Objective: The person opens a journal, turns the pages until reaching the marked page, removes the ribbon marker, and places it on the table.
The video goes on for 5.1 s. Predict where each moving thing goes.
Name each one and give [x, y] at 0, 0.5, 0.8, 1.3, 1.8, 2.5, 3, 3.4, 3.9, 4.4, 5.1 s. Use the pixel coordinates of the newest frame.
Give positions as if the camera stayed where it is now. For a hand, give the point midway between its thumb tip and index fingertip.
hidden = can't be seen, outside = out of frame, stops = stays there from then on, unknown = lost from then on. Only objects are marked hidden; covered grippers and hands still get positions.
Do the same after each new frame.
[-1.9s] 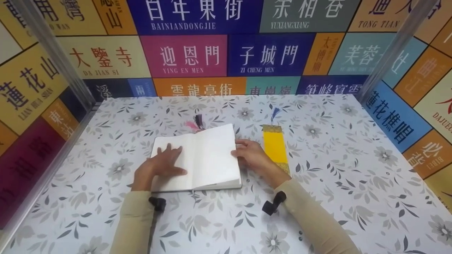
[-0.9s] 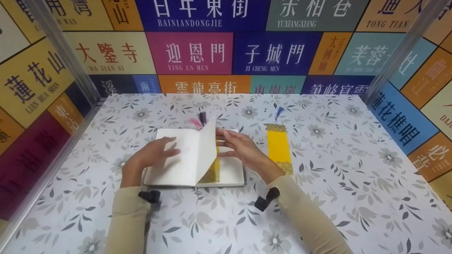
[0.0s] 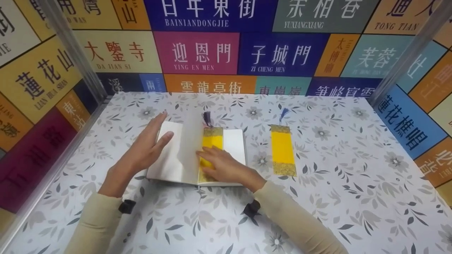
yellow bookmark with purple tassel: [211, 155] [211, 155] [211, 155] [211, 155] [211, 155] [211, 155] [212, 155] [214, 156] [218, 154] [232, 143] [275, 126]
left hand: [175, 119] [186, 143] [190, 150] unknown
right hand: [204, 157] [204, 165] [204, 165] [205, 166] [206, 160] [224, 142] [223, 145] [223, 148] [227, 143] [241, 131] [285, 116]

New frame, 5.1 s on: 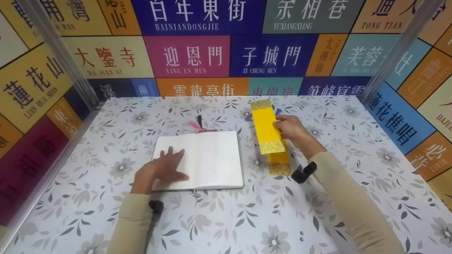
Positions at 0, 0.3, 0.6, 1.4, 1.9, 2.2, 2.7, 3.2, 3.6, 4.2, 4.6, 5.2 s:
yellow bookmark with purple tassel: [268, 127] [284, 123] [298, 119] [302, 147] [304, 152] stops
right hand: [278, 116] [296, 114] [310, 110] [314, 138] [312, 143] [310, 145] [283, 135] [251, 139] [230, 148] [218, 171] [219, 176] [221, 175]

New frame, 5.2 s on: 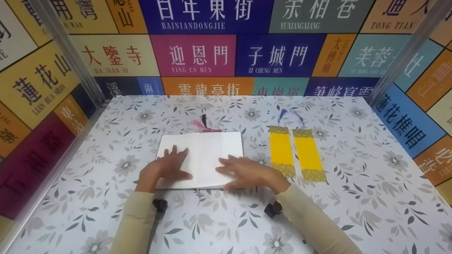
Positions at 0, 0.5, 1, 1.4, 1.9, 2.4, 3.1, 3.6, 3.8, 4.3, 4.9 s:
right hand: [225, 175] [236, 171] [239, 162] [245, 139] [243, 144] [243, 144] [233, 135] [214, 129] [205, 140] [200, 160] [201, 163]

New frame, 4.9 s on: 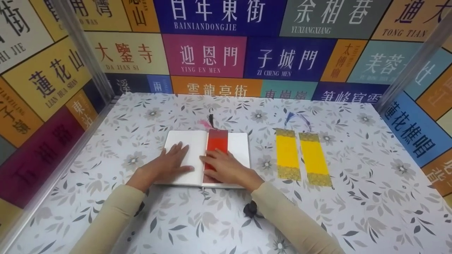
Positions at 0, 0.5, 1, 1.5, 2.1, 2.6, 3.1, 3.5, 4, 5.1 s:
red bookmark with pink tassel: [216, 155] [216, 155] [216, 155] [217, 156] [217, 157] [218, 158] [221, 154] [234, 140] [260, 135] [322, 129]
right hand: [207, 162] [208, 163] [221, 144] [228, 142] [225, 150] [228, 150] [231, 141] [245, 127] [272, 123] [335, 116]

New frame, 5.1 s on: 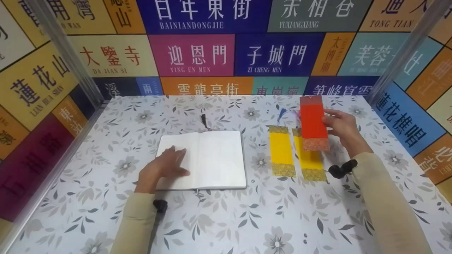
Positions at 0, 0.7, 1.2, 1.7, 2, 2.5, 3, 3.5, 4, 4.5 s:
red bookmark with pink tassel: [314, 123] [326, 142] [336, 156] stops

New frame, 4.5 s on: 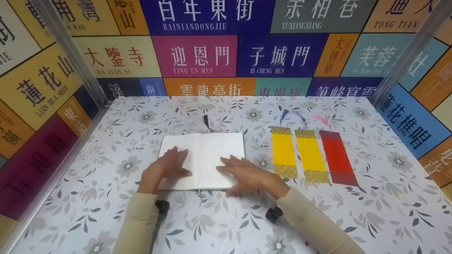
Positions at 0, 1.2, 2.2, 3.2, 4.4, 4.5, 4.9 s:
left hand: [193, 157] [193, 157] [192, 157] [161, 142] [190, 156] [192, 156] unknown
right hand: [226, 177] [247, 141] [242, 141] [208, 151] unknown

